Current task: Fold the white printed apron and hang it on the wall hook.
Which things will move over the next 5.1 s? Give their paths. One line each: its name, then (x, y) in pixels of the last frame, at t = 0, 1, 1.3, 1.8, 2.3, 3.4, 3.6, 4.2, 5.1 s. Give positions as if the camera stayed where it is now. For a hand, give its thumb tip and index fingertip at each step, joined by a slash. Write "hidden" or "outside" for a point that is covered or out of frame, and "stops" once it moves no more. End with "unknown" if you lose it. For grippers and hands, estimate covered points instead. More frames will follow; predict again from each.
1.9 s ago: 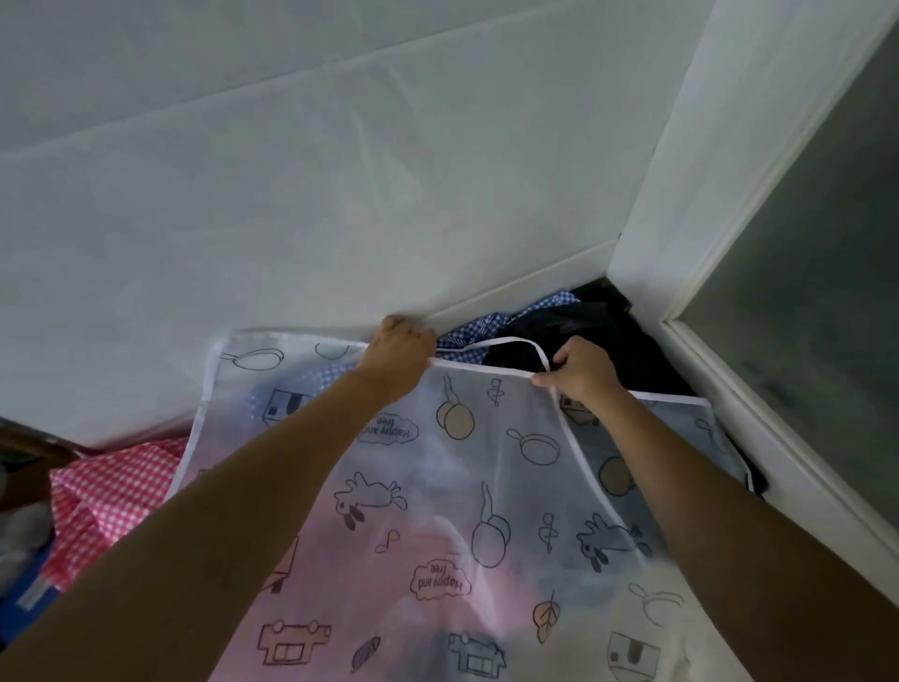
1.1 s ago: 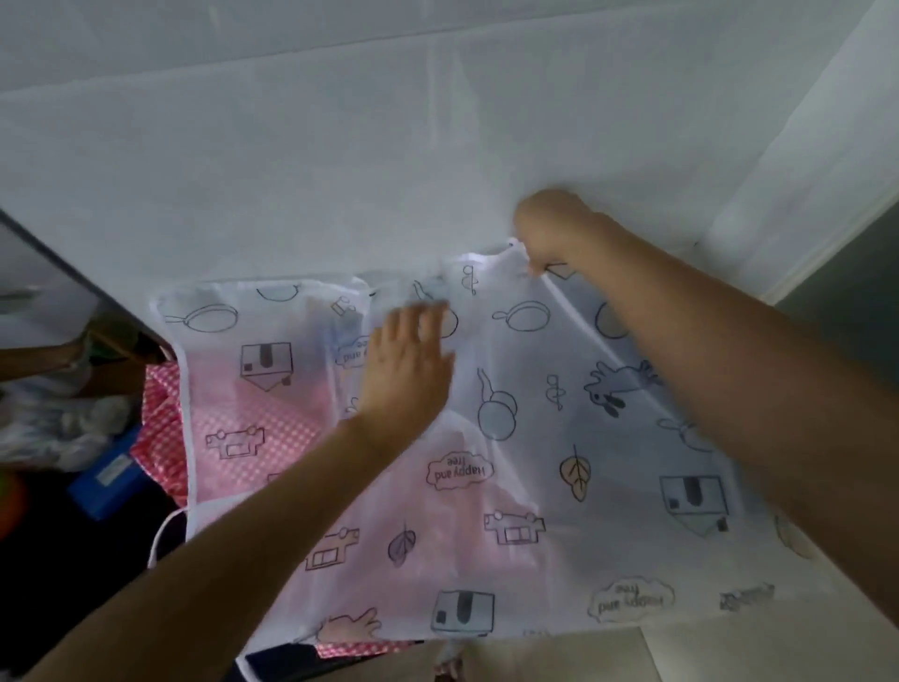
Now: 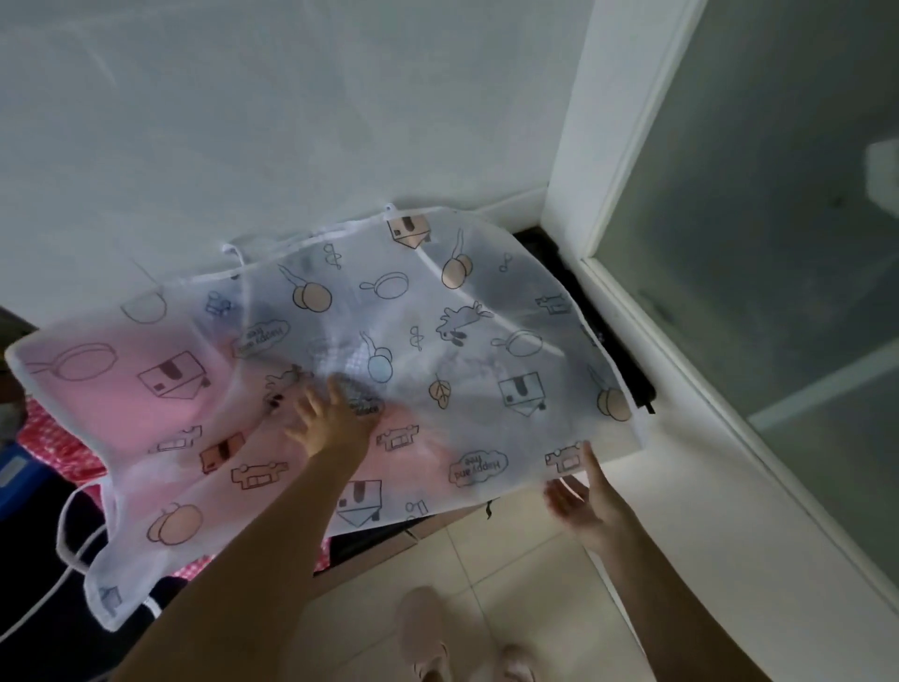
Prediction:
white printed apron: (372, 373) (387, 382) (391, 381) (385, 393) (393, 416) (378, 424) (379, 424) (385, 414) (378, 404)
left hand: (387, 408)/(330, 373) (353, 421)/(344, 408) (225, 542)/(228, 548) (94, 615)/(127, 650) (321, 577)/(270, 523) (311, 426)/(258, 362) (305, 410)/(261, 346) (312, 392)/(276, 339) (363, 440)/(333, 397)
right hand: (573, 443)/(558, 476) (428, 481)/(431, 475) (435, 470)/(438, 469) (443, 476)/(444, 480) (488, 477)/(488, 463) (393, 305)/(376, 267) (370, 300)/(365, 273) (374, 273)/(381, 272) (450, 383)/(450, 352)

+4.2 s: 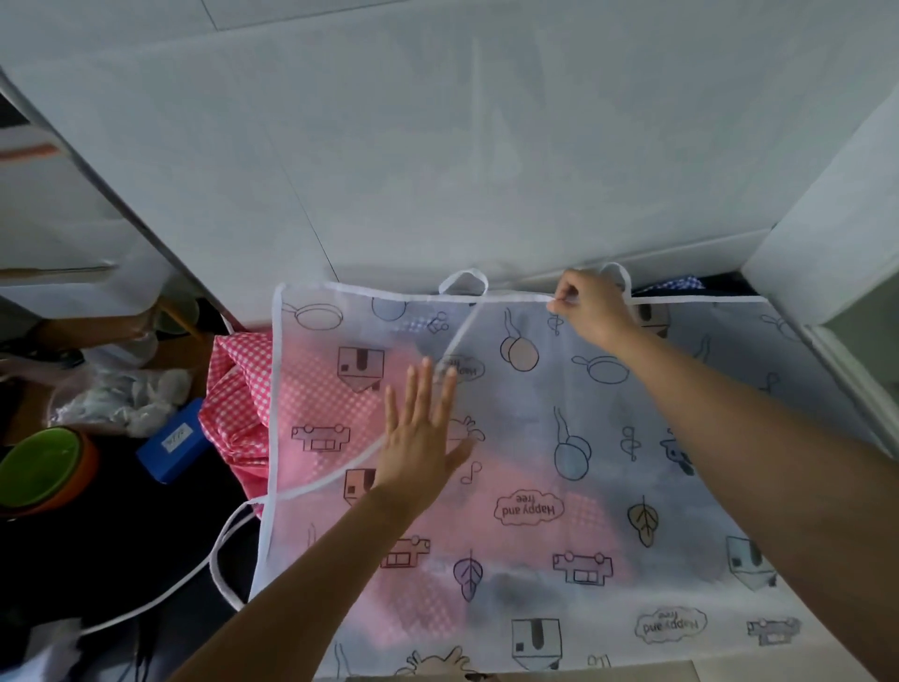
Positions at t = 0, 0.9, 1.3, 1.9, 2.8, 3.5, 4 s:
white printed apron: (548, 471) (531, 452) (531, 460) (551, 466) (598, 625) (549, 511) (530, 506)
left hand: (475, 430)/(447, 365) (517, 494)/(486, 434) (464, 505)/(406, 451) outside/(441, 571) (368, 680)/(367, 653) (324, 496)/(323, 487) (362, 490)/(365, 471)
right hand: (551, 304)/(559, 305) (619, 446)/(617, 406) (635, 514)/(656, 441) (609, 628)/(551, 569) (841, 591)/(876, 636) (658, 404)/(664, 412) (639, 396)/(633, 399)

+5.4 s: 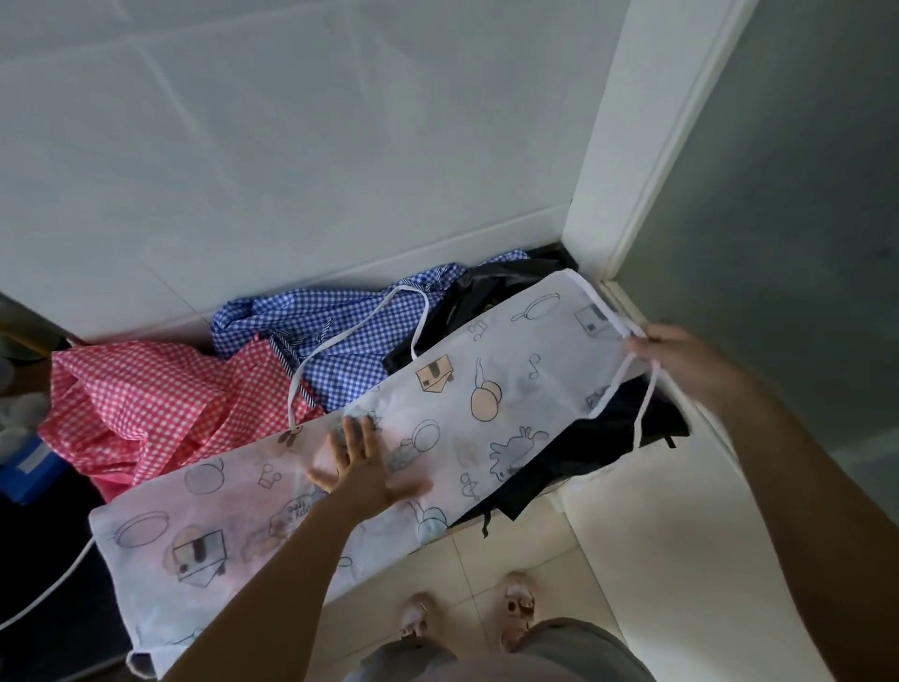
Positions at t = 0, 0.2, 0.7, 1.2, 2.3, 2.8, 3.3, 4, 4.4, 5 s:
white printed apron: (393, 457) (393, 457) (397, 455) (400, 452) (438, 413) (432, 423) (345, 473) (378, 505) (351, 515) (451, 379)
left hand: (434, 482)/(363, 417) (436, 489)/(365, 418) (436, 495)/(361, 417) (439, 493)/(365, 417) (461, 388)/(420, 350) (499, 372)/(454, 335) (280, 384)/(287, 369) (317, 488)/(299, 459) (288, 497)/(279, 462) (343, 343)/(339, 313)
right hand: (623, 345)/(618, 355) (616, 304)/(619, 324) (597, 390)/(629, 407) (622, 376)/(620, 382) (594, 336)/(579, 338) (528, 357)/(520, 355) (409, 510)/(347, 491) (478, 417)/(466, 397) (421, 432)/(437, 425) (529, 362)/(542, 353)

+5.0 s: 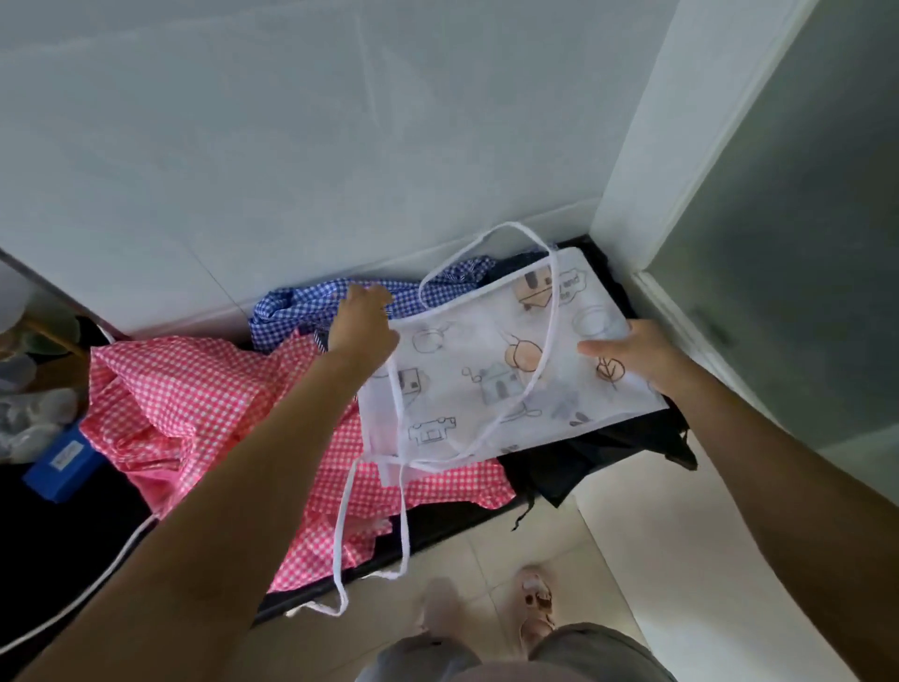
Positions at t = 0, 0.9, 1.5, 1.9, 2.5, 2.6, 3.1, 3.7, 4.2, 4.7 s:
white printed apron: (499, 368) (484, 385) (491, 390) (474, 395) (464, 399) (465, 399) (547, 383) (557, 377) stops
left hand: (389, 333)/(383, 304) (389, 408)/(384, 417) (392, 409)/(387, 421) (444, 381)/(408, 339) (481, 434)/(453, 390) (482, 433)/(454, 386) (462, 432)/(446, 384) (437, 435)/(418, 405) (411, 398)/(423, 418) (455, 416)/(449, 397)
right hand: (576, 350)/(588, 341) (594, 437)/(591, 378) (599, 391)/(613, 380) (567, 428)/(581, 444) (545, 367)/(543, 347) (549, 368)/(568, 359) (614, 334)/(642, 330) (500, 461)/(491, 416) (486, 440)/(493, 427) (457, 458)/(456, 390)

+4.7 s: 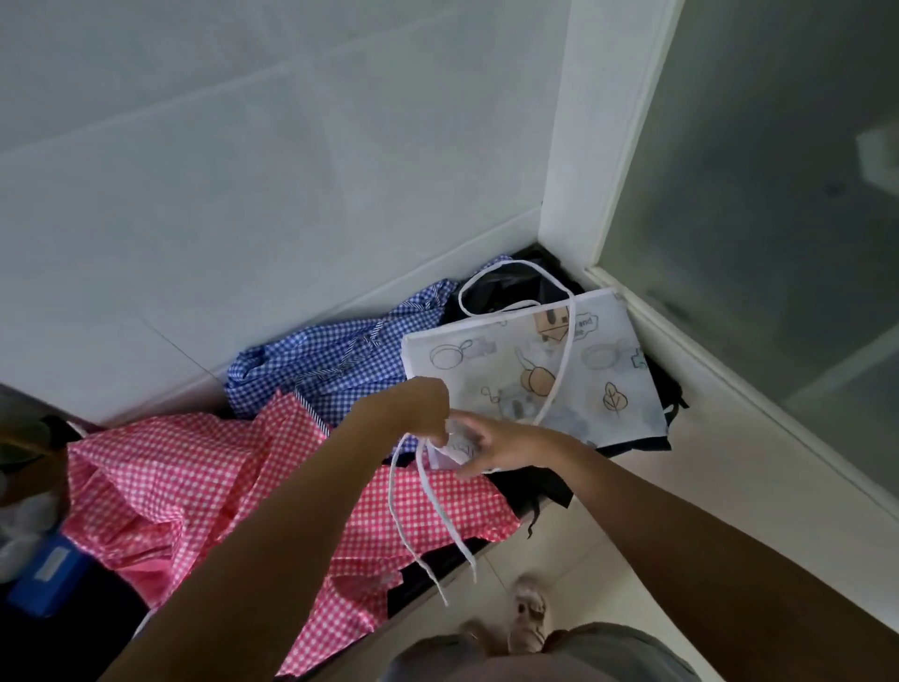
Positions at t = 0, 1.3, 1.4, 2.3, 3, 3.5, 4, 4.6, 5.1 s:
white printed apron: (537, 380) (531, 384) (529, 383) (528, 375) (531, 380) (534, 377) (528, 371) (468, 392) (449, 395)
left hand: (442, 437)/(434, 421) (444, 421)/(447, 426) (437, 421)/(443, 427) (526, 471)/(507, 374) (513, 478)/(510, 388) (550, 410)/(529, 371) (542, 408)/(532, 368) (415, 321)/(470, 335) (422, 346)/(416, 361)
right hand: (453, 479)/(440, 413) (507, 368)/(510, 365) (473, 346)/(482, 350) (521, 374)/(517, 372) (557, 457)/(544, 393) (650, 382)/(645, 377) (572, 409)/(579, 395) (501, 460)/(488, 389) (486, 454)/(463, 423)

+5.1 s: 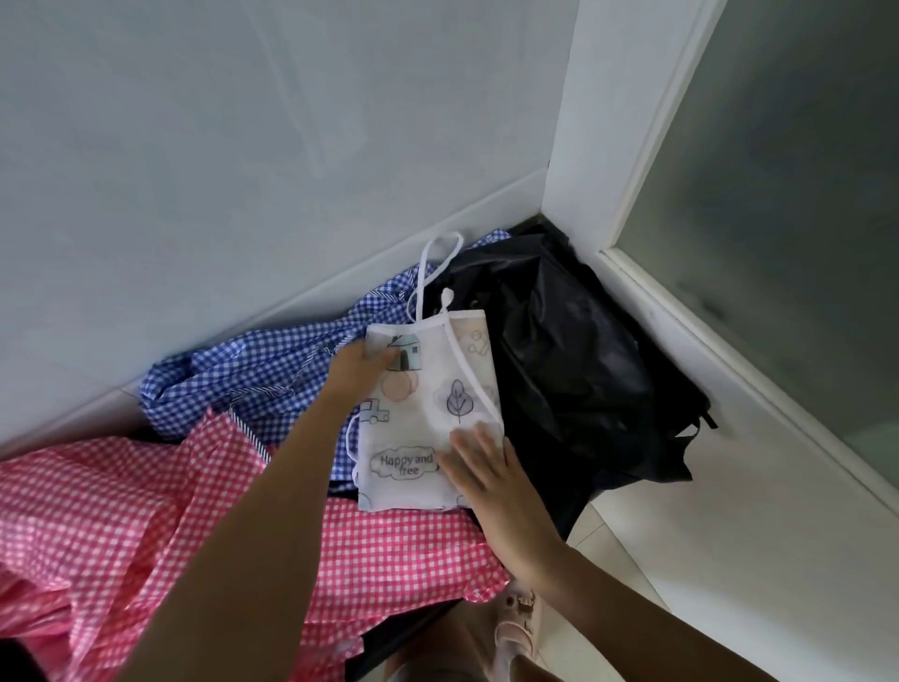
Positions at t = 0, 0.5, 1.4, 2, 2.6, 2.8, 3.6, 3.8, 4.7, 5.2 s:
white printed apron: (428, 412) (433, 412) (427, 406) (454, 412) (461, 405) (455, 402) (461, 411) (491, 410) (538, 489) (567, 418)
left hand: (396, 349)/(390, 366) (383, 397)/(351, 391) (381, 422)/(388, 428) (366, 464)/(398, 394) (417, 406)/(414, 423) (416, 393)/(402, 416) (435, 412)/(422, 431) (463, 444)/(467, 454) (549, 447)/(553, 465) (531, 420)/(553, 400)
right hand: (471, 490)/(444, 450) (491, 506)/(443, 452) (491, 487)/(462, 459) (497, 475)/(470, 428) (495, 385)/(513, 417) (498, 367)/(500, 390) (495, 408)/(485, 357) (496, 489)/(476, 418) (555, 520)/(525, 477) (586, 410)/(589, 387)

